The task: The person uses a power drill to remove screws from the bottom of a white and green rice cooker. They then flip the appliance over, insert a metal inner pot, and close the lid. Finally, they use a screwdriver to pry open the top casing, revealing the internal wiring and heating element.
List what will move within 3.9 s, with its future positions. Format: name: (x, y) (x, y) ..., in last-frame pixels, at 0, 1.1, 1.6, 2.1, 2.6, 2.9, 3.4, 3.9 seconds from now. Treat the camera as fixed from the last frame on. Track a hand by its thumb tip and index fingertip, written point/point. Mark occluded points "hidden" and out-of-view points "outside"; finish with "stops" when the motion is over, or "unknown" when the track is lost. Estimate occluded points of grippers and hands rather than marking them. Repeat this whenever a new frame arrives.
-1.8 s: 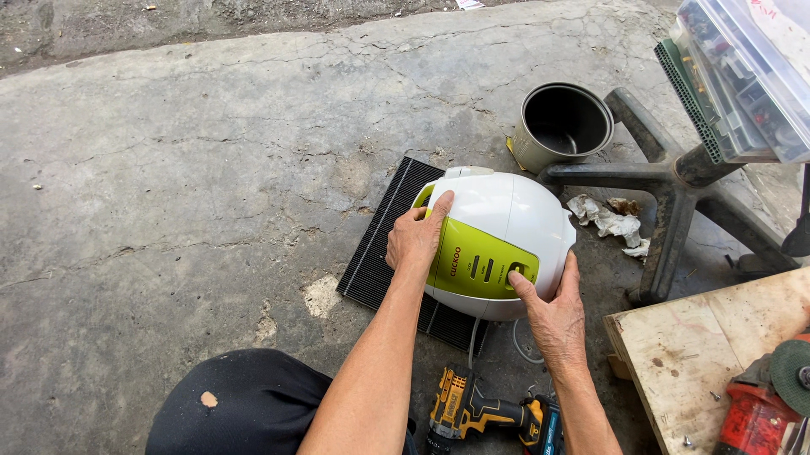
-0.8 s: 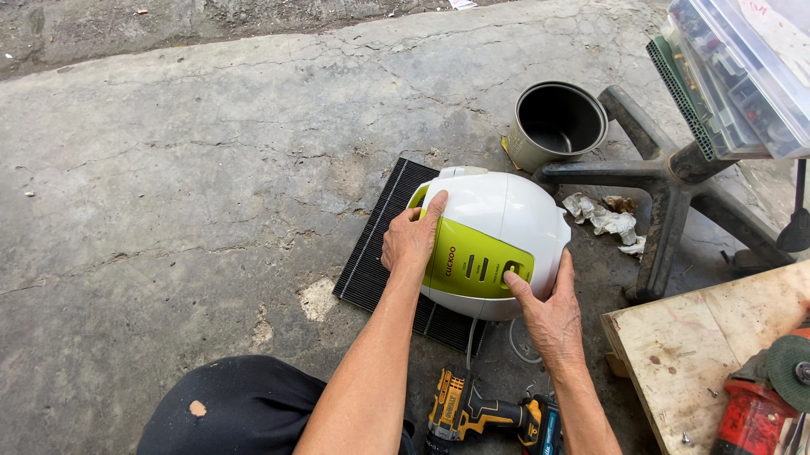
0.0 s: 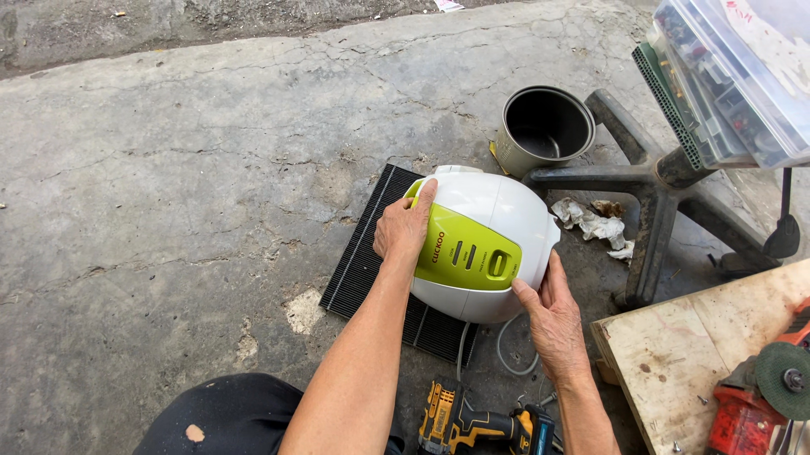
left hand: (435, 180)/(422, 201) (436, 262)/(407, 209) (438, 220)/(404, 206) (444, 218)/(409, 211) stops
right hand: (514, 280)/(553, 248) (526, 270)/(553, 238) (523, 257)/(548, 226) (491, 238)/(554, 232) stops

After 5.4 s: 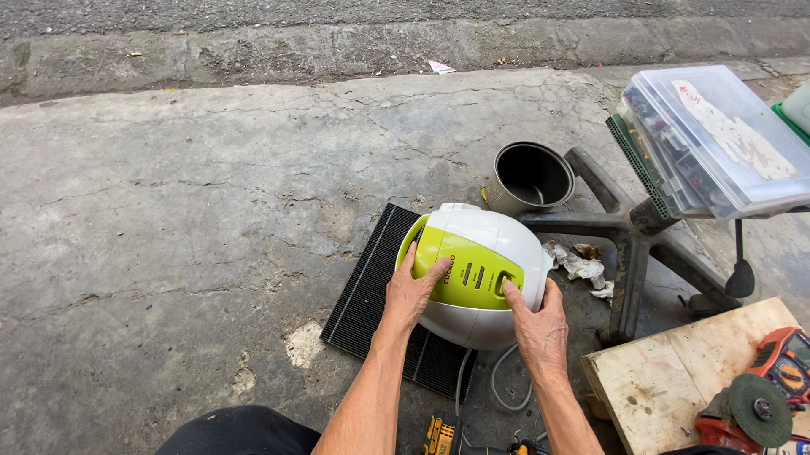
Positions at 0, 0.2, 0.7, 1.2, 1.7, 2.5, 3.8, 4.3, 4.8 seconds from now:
white and green rice cooker: (473, 277) (474, 278) (475, 277) (475, 277) (478, 280) (490, 295) (440, 308) (453, 317) (434, 307)
left hand: (447, 259)/(410, 242) (449, 260)/(414, 242) (446, 260)/(410, 244) (446, 260)/(410, 244) (449, 266)/(417, 247) (429, 238)/(428, 259) (400, 225)/(381, 278) (375, 219)/(370, 283) (457, 231)/(416, 270)
right hand: (509, 286)/(535, 276) (502, 288)/(547, 278) (506, 288)/(550, 281) (516, 288)/(548, 282) (508, 295)/(554, 288) (558, 309)/(560, 310) (529, 330)/(482, 337) (538, 333)/(500, 341) (518, 342)/(482, 348)

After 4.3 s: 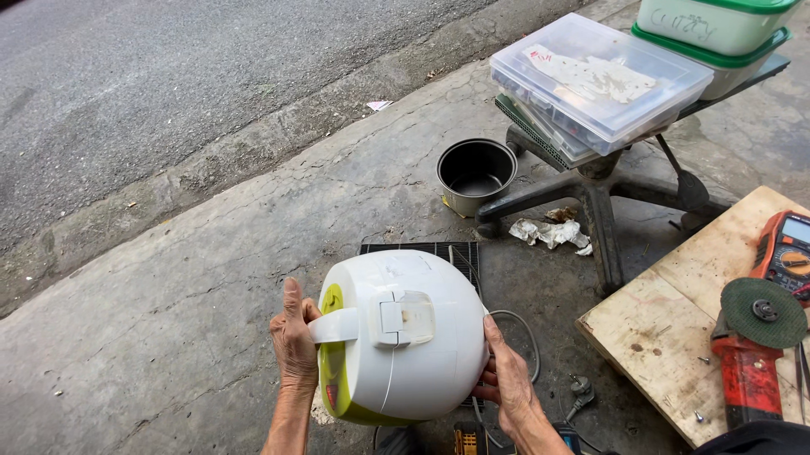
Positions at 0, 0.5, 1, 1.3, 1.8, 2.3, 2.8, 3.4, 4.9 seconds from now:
white and green rice cooker: (402, 336) (387, 333) (388, 312) (385, 281) (378, 280) (381, 287) (377, 289) (352, 334) (386, 314)
metal inner pot: (477, 176) (477, 176) (477, 176) (477, 176) (477, 171) (458, 158) (478, 195) (387, 269) hidden
left hand: (293, 281)/(312, 336) (368, 263)/(347, 309) (415, 321)/(371, 326) (399, 282)/(380, 275) (388, 282)/(370, 302) (426, 272)/(400, 306) (388, 257)/(390, 278) (174, 288)/(215, 322) (398, 253)/(383, 292)
right hand: (491, 320)/(470, 339) (484, 334)/(466, 351) (473, 332)/(470, 340) (483, 238)/(475, 249) (509, 189)/(508, 197) (491, 178)/(493, 182) (522, 224)/(534, 241) (444, 281)/(454, 295) (590, 277)/(587, 269)

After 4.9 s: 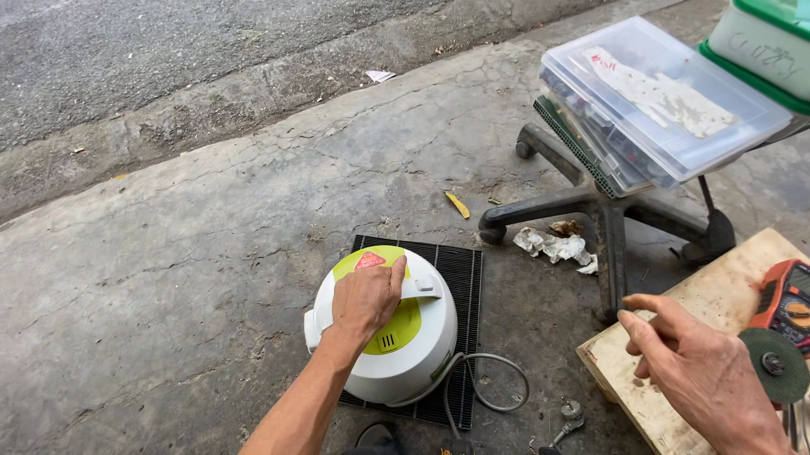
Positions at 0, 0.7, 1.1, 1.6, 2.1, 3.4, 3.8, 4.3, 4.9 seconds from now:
white and green rice cooker: (383, 325) (392, 325) (390, 327) (375, 292) (377, 304) (400, 336) stops
left hand: (403, 259)/(381, 299) (415, 292)/(383, 292) (386, 302)/(393, 276) (325, 253)/(358, 232) (320, 260)/(342, 253) (373, 280)/(361, 272) (378, 277)/(364, 270) (378, 276)/(369, 269) (375, 274)/(376, 265)
right hand: (626, 324)/(620, 311) (563, 381)/(591, 397) (477, 374)/(474, 339) (445, 338)/(435, 350) (455, 323)/(437, 328) (466, 373)/(462, 381) (470, 372)/(465, 380) stops

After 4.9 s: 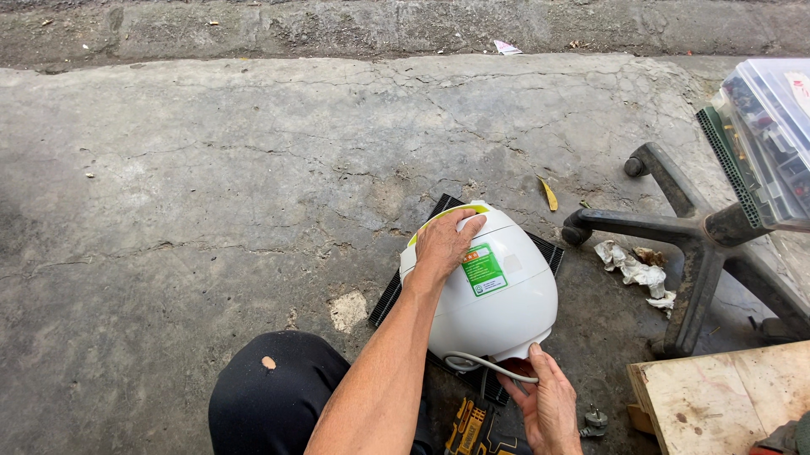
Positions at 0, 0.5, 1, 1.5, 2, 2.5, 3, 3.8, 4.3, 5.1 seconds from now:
left hand: (481, 218)/(477, 214) (479, 219)/(482, 215) (480, 220)/(485, 216) (484, 221)/(486, 217) (485, 222)/(487, 218) (487, 224)/(488, 219) (489, 224)/(489, 219) (489, 224)/(489, 219) (492, 225)/(491, 219) (487, 219)/(489, 229)

